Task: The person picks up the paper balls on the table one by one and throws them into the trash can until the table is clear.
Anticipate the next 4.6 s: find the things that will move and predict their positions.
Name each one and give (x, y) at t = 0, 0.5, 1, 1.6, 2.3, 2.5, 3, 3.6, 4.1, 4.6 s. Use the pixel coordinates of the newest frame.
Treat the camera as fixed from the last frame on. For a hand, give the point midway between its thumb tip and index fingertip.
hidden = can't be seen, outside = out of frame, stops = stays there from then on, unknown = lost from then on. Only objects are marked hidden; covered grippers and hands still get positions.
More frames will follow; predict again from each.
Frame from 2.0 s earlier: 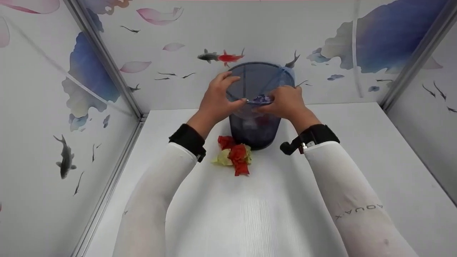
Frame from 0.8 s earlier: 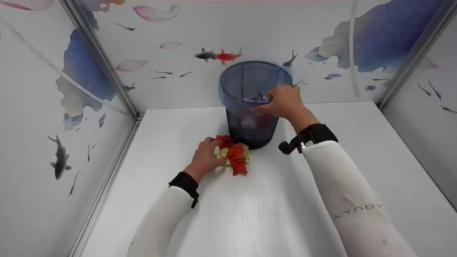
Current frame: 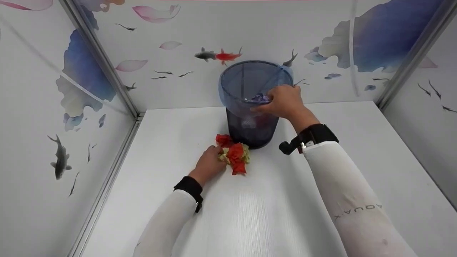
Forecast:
yellow paper ball: (224, 156) (223, 157) (219, 158) (215, 159) (221, 96) (231, 78) (254, 75) hidden hidden hidden
left hand: (227, 160) (227, 162) (225, 161) (216, 161) (221, 100) (232, 84) (254, 82) (257, 86) (237, 107) (236, 154)

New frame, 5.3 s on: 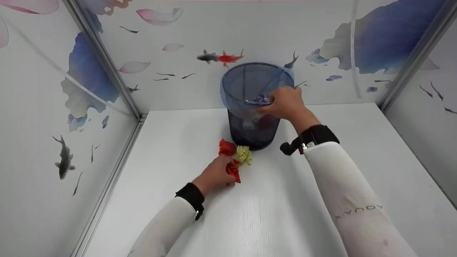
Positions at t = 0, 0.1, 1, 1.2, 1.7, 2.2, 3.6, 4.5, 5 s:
red paper ball: (233, 170) (233, 170) (232, 172) (232, 172) (226, 172) (218, 148) (251, 76) (238, 95) (238, 95)
left hand: (236, 173) (235, 173) (234, 174) (234, 175) (231, 173) (222, 150) (254, 80) (230, 93) (227, 130)

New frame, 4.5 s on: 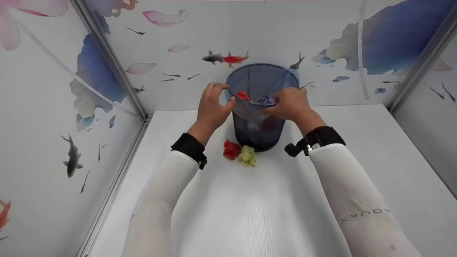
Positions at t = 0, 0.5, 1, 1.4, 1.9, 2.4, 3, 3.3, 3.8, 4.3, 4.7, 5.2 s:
red paper ball: (231, 150) (231, 150) (233, 149) (233, 152) (230, 154) (228, 152) (218, 103) (230, 78) (251, 78) hidden hidden hidden
left hand: (234, 95) (231, 131) (236, 149) (235, 153) (233, 155) (231, 152) (220, 104) (231, 81) (251, 81) (254, 87) (247, 106) (247, 144)

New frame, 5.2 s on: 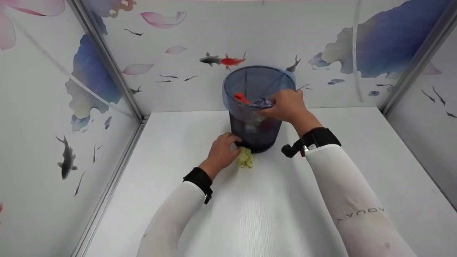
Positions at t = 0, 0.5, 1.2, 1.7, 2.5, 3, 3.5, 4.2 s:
yellow paper ball: (246, 158) (246, 162) (247, 169) (241, 165) (234, 71) (252, 72) (255, 101) (255, 101)
left hand: (244, 145) (248, 159) (246, 171) (241, 164) (235, 74) (253, 75) (258, 86) (253, 103)

